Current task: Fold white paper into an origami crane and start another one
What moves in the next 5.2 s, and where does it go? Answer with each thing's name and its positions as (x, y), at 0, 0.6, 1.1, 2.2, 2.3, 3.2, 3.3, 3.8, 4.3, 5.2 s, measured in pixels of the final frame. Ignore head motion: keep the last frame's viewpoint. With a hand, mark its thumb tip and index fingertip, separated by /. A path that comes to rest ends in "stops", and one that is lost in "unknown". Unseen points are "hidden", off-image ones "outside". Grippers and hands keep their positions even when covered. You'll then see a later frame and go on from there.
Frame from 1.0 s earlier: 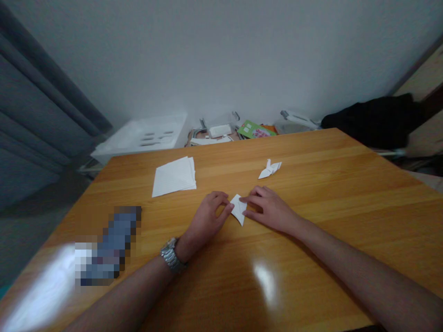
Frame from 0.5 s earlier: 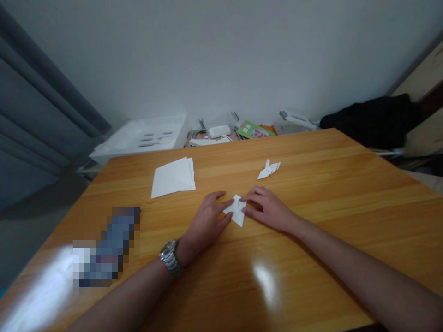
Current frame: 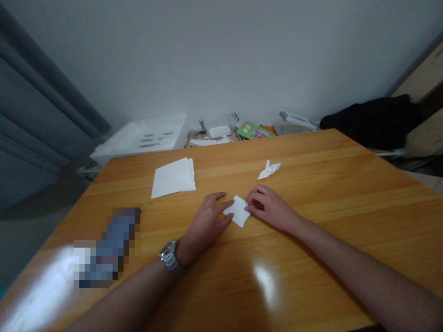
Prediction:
left hand: (230, 214)/(234, 201) (231, 214)/(235, 202) (231, 216)/(238, 204) (236, 224)/(241, 212) (236, 224)/(240, 212) (236, 223)/(241, 210) (235, 223)/(241, 208) (236, 224)/(241, 207) (233, 219)/(237, 207) (231, 214)/(235, 207)
right hand: (247, 208)/(250, 207) (246, 212)/(242, 213) (247, 220)/(241, 213) (246, 222)/(242, 221) (246, 222)/(240, 222) (246, 222)/(242, 223) (247, 222)/(241, 222) (246, 219)/(244, 222) (247, 217)/(243, 217) (246, 209)/(242, 209)

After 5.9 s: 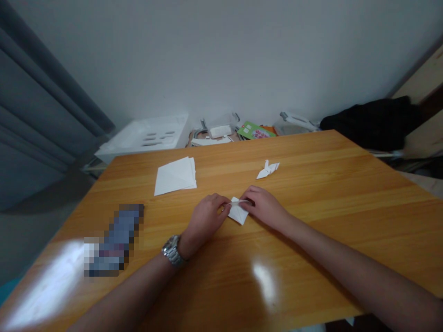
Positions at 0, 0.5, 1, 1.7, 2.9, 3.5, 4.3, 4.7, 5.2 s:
partly folded white origami paper: (238, 211) (237, 203) (235, 200) (234, 205) (234, 204) (234, 204) (236, 205) (238, 208) (235, 209)
left hand: (230, 206)/(230, 206) (230, 201)/(226, 204) (229, 192)/(231, 183) (224, 202)/(227, 197) (228, 201)/(230, 198) (230, 198)/(232, 196) (231, 206)/(233, 196) (234, 204)/(235, 201) (229, 203)/(230, 201)

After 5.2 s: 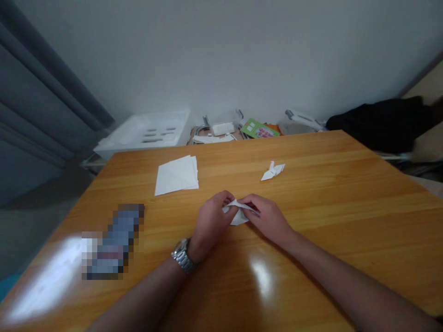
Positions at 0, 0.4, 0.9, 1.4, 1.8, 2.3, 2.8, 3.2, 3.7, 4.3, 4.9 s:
partly folded white origami paper: (239, 212) (241, 209) (241, 210) (242, 209) (242, 214) (244, 215) (244, 218) (243, 218) (241, 222) (242, 225) (244, 206)
left hand: (233, 206)/(234, 203) (234, 206)/(238, 201) (238, 201)/(238, 203) (239, 203)/(236, 201) (240, 203)/(237, 207) (240, 204)/(237, 208) (241, 206)/(238, 208) (238, 205)/(236, 209) (241, 207)/(239, 210) (242, 209)/(240, 212) (235, 206)/(235, 196)
right hand: (244, 209)/(238, 206) (248, 206)/(242, 201) (248, 209)/(242, 202) (247, 203)/(247, 203) (248, 205)/(246, 204) (247, 203)/(246, 203) (247, 205)/(245, 204) (248, 203)/(246, 204) (247, 204)/(245, 213) (245, 208)/(243, 212) (253, 196)/(251, 199)

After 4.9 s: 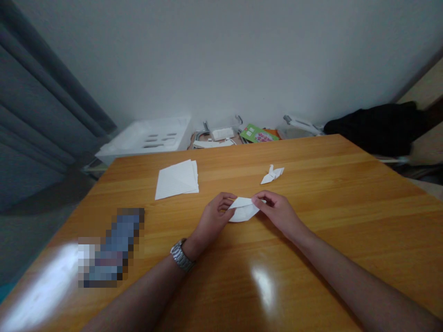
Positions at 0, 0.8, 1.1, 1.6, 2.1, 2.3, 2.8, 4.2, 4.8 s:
partly folded white origami paper: (244, 209) (247, 215) (246, 218) (246, 218) (247, 218) (247, 219) (246, 219) (248, 224) (247, 224)
left hand: (236, 209)/(235, 199) (238, 209)/(240, 203) (237, 206)/(241, 203) (233, 202)/(239, 202) (235, 201)/(238, 207) (240, 208)/(240, 209) (237, 204)/(238, 210) (240, 206)/(238, 211) (235, 202)/(234, 213)
right hand: (253, 199)/(252, 202) (249, 205)/(249, 211) (247, 208)/(248, 213) (246, 210)/(247, 214) (247, 211)/(248, 214) (247, 211)/(249, 215) (247, 212)/(248, 215) (246, 217)/(248, 222) (246, 217)/(248, 223)

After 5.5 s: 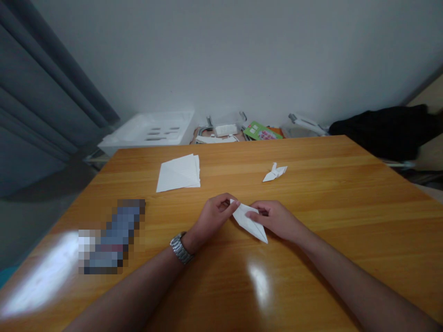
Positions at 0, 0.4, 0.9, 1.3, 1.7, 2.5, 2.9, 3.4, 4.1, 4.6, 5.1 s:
partly folded white origami paper: (248, 220) (249, 219) (249, 217) (249, 218) (249, 218) (249, 215) (252, 210) (255, 205) (252, 213) (249, 221) (245, 211)
left hand: (240, 203)/(239, 207) (239, 202)/(238, 206) (240, 204)/(238, 208) (243, 209)/(243, 208) (243, 209)/(242, 210) (245, 209)/(242, 210) (243, 206)/(240, 209) (240, 202)/(236, 205) (243, 205)/(242, 205) (245, 212)/(244, 212) (241, 204)/(239, 207)
right hand: (246, 214)/(250, 221) (247, 212)/(249, 219) (248, 211)/(249, 214) (250, 207)/(250, 214) (250, 211)/(248, 212) (252, 205)/(251, 209) (255, 201)/(254, 206) (259, 196)/(258, 199) (255, 202)/(254, 205) (250, 209)/(249, 214) (256, 202)/(254, 204)

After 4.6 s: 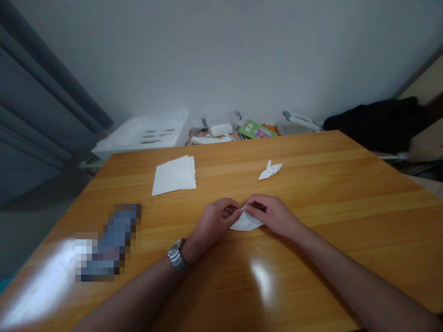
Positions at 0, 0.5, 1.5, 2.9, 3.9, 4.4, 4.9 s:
partly folded white origami paper: (246, 219) (242, 210) (238, 210) (242, 207) stops
left hand: (241, 211)/(241, 211) (237, 204)/(235, 207) (232, 201)/(231, 199) (232, 203)/(229, 197) (234, 205)/(236, 200) (232, 203)/(237, 199) (235, 206)/(237, 200)
right hand: (246, 208)/(245, 213) (252, 201)/(250, 202) (245, 207)/(246, 208) (250, 202)/(245, 199) (248, 204)/(243, 201) (250, 202)/(243, 195) (250, 198)/(246, 203)

